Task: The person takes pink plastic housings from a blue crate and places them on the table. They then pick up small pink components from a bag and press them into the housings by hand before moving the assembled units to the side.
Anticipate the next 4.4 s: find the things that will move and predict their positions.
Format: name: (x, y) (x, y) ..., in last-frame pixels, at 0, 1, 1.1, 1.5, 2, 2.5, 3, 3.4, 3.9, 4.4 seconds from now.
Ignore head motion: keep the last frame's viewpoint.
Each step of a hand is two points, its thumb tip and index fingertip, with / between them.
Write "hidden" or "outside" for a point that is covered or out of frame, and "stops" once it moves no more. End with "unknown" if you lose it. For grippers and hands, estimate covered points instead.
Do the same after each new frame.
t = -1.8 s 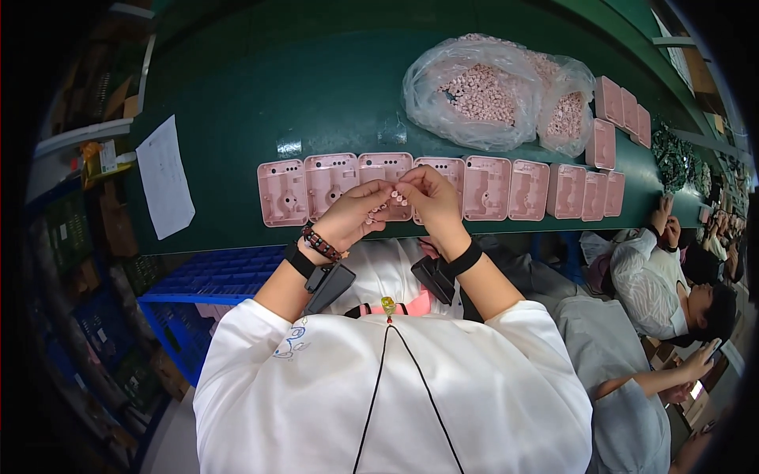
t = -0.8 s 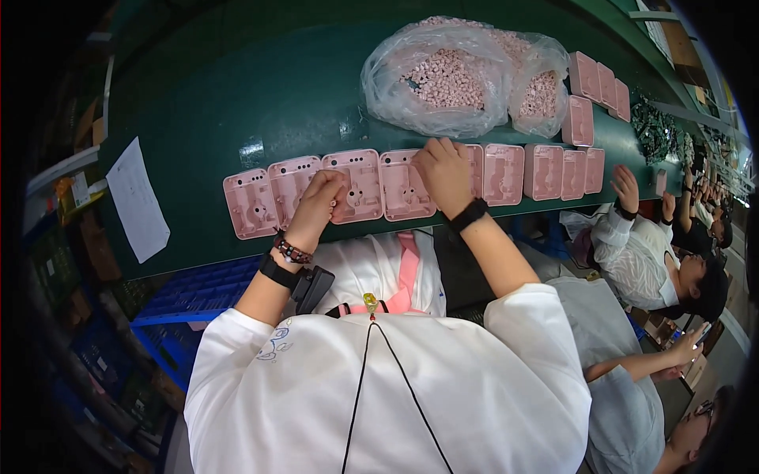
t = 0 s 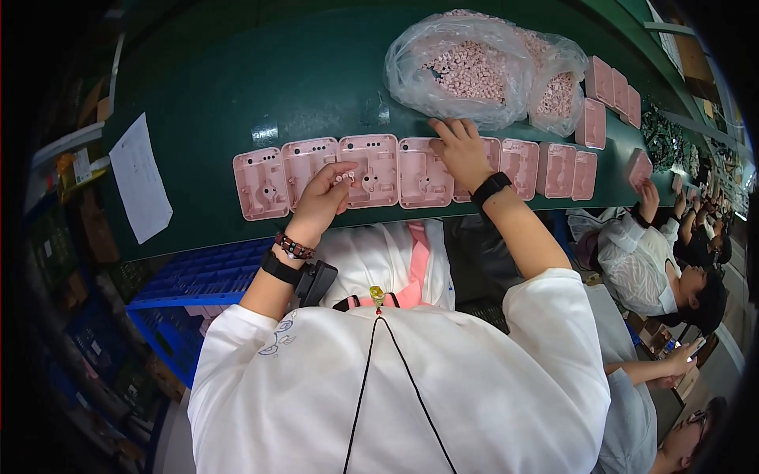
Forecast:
handful of small pink button strips: (345, 178) (323, 194) (323, 195) (313, 194) (318, 202) (293, 190) (279, 191) (280, 189) hidden hidden
left hand: (348, 180)/(356, 168) (345, 193)/(348, 180) (346, 193)/(349, 181) (338, 190)/(338, 183) (343, 204)/(333, 198) (307, 179)/(311, 176) (290, 179)/(292, 173) (292, 177)/(294, 171) (287, 182)/(294, 178) (297, 182)/(321, 175)
right hand: (438, 150)/(439, 145) (355, 195)/(356, 179) (357, 192)/(358, 177) (351, 182)/(349, 172) (349, 201)/(347, 193) (386, 150)/(385, 146) (382, 145)/(383, 142) (381, 143)/(378, 139) (385, 154)/(378, 148) (307, 212)/(309, 197)

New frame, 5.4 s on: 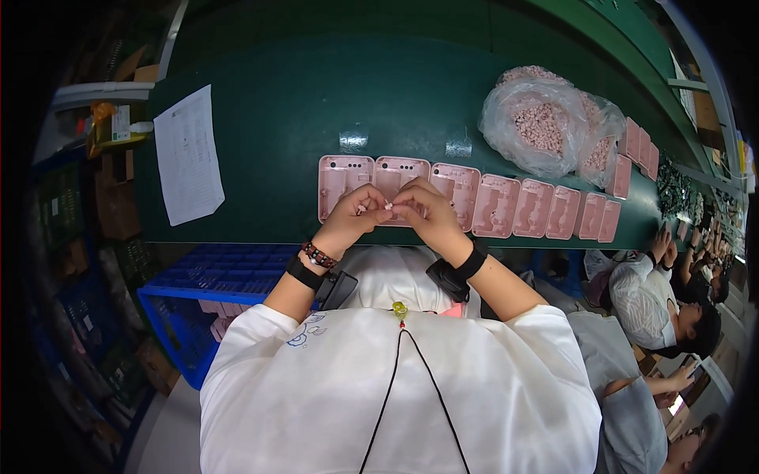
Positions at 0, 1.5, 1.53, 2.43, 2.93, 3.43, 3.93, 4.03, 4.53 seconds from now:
handful of small pink button strips: (363, 209) (337, 205) (336, 204) (346, 202) (367, 211) (355, 212) hidden hidden hidden
left hand: (388, 209)/(385, 208) (350, 198)/(354, 195) (350, 198)/(354, 196) (355, 202)/(355, 195) (367, 211)/(365, 205) (355, 192)/(361, 205) (321, 184)/(321, 185) (312, 184)/(310, 183) (306, 190)/(299, 184)
right hand: (397, 211)/(397, 201) (410, 170)/(411, 166) (411, 170)/(412, 166) (415, 179)/(410, 171) (371, 224)/(371, 205) (369, 218)/(367, 211) (362, 176)/(364, 174) (361, 169)/(361, 167) (359, 165)/(359, 162)

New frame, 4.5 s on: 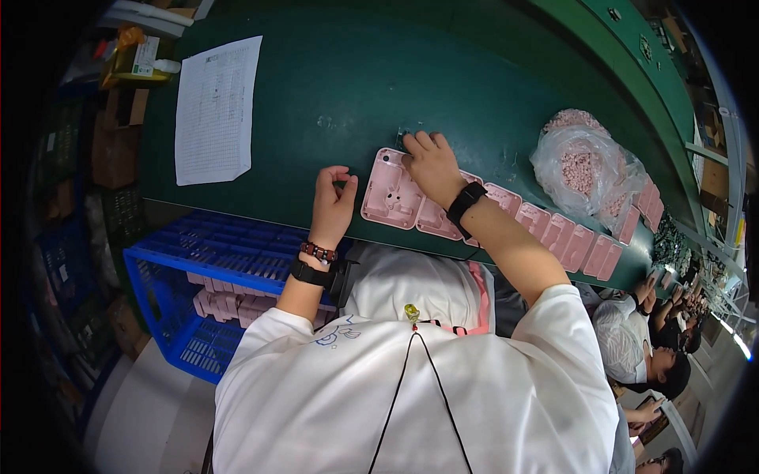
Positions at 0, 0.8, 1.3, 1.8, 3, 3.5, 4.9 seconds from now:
left hand: (351, 178)/(344, 170) (360, 190)/(354, 179) (414, 189)/(436, 201) (404, 186)/(407, 165) (421, 190)/(423, 169) (450, 197)/(454, 183) (466, 216)/(464, 213)
right hand: (411, 165)/(411, 161) (427, 195)/(421, 180) (420, 235)/(422, 218) (505, 224)/(508, 216) (592, 185)/(596, 182) (621, 212)/(619, 200) (600, 177)/(599, 177)

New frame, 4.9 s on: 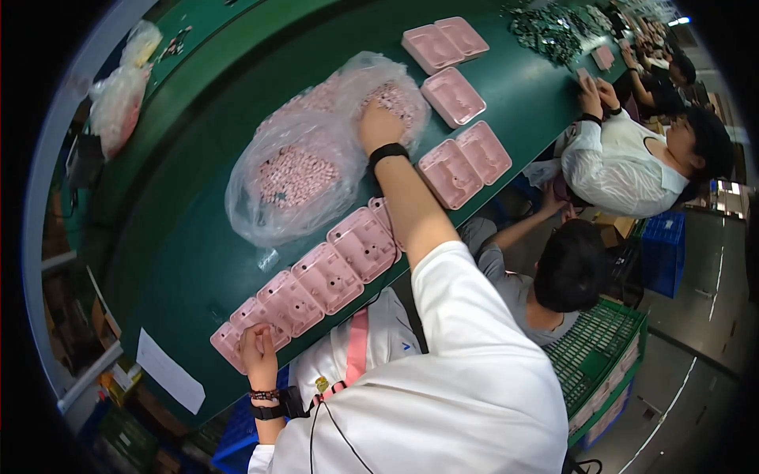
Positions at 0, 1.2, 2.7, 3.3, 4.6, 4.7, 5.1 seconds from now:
handful of small pink buttons: (379, 104) hidden hidden hidden hidden hidden (290, 305)
left hand: (266, 332)/(266, 329) (289, 275)/(317, 287) (379, 250)/(378, 244) (355, 273)/(353, 269) (299, 296)/(313, 279) (299, 298)/(314, 286) (282, 293)/(294, 297)
right hand: (369, 113)/(372, 111) (294, 336)/(290, 327) (393, 207)/(385, 202) (355, 230)/(351, 230) (314, 318)/(308, 304) (310, 315)/(304, 304) (298, 310)/(291, 293)

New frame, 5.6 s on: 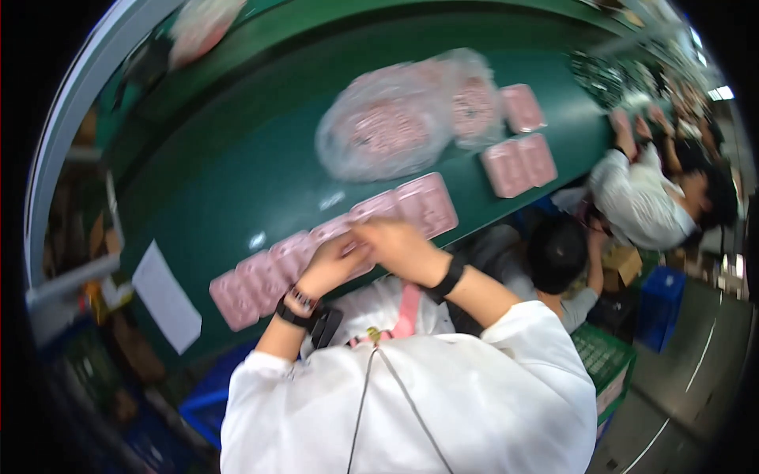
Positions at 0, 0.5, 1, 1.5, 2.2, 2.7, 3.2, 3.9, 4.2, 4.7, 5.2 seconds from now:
handful of small pink buttons: (359, 240) (369, 241) hidden hidden (337, 261) (329, 262) (317, 265) (301, 270) (294, 273) (296, 277) (285, 277)
left hand: (367, 248)/(371, 238) (374, 242)/(380, 240) (366, 248)/(362, 229) (357, 238)/(349, 224) (334, 256)/(341, 268) (326, 256)/(334, 265) (331, 267)/(317, 255) (305, 262)/(304, 247) (292, 271)/(301, 252) (294, 274)/(302, 281) (287, 275)/(293, 275)
right hand: (368, 250)/(355, 229) (393, 234)/(391, 229) (370, 210)/(365, 211) (376, 209)/(365, 203) (344, 259)/(342, 252) (332, 261)/(332, 254) (331, 232)/(329, 232) (328, 229)/(317, 224) (305, 269)/(294, 265) (294, 274)/(291, 269) (288, 275)/(282, 273)

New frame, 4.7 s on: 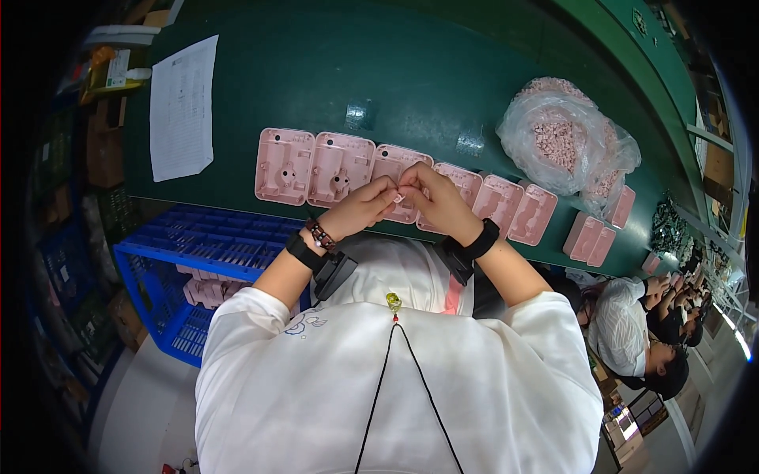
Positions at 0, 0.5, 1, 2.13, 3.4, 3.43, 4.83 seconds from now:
handful of small pink buttons: (397, 197) (382, 186) hidden (352, 189) hidden hidden hidden
left hand: (397, 192)/(396, 203) (382, 184)/(385, 188) (375, 189)/(368, 170) (338, 154)/(365, 162) (327, 171)/(315, 154) (327, 171)/(315, 154) (307, 161)/(294, 145)
right hand: (402, 194)/(402, 186) (395, 190)/(391, 183) (397, 158)/(395, 158) (359, 194)/(359, 188) (341, 148)/(338, 142) (342, 147)/(338, 142) (590, 162)/(590, 160)

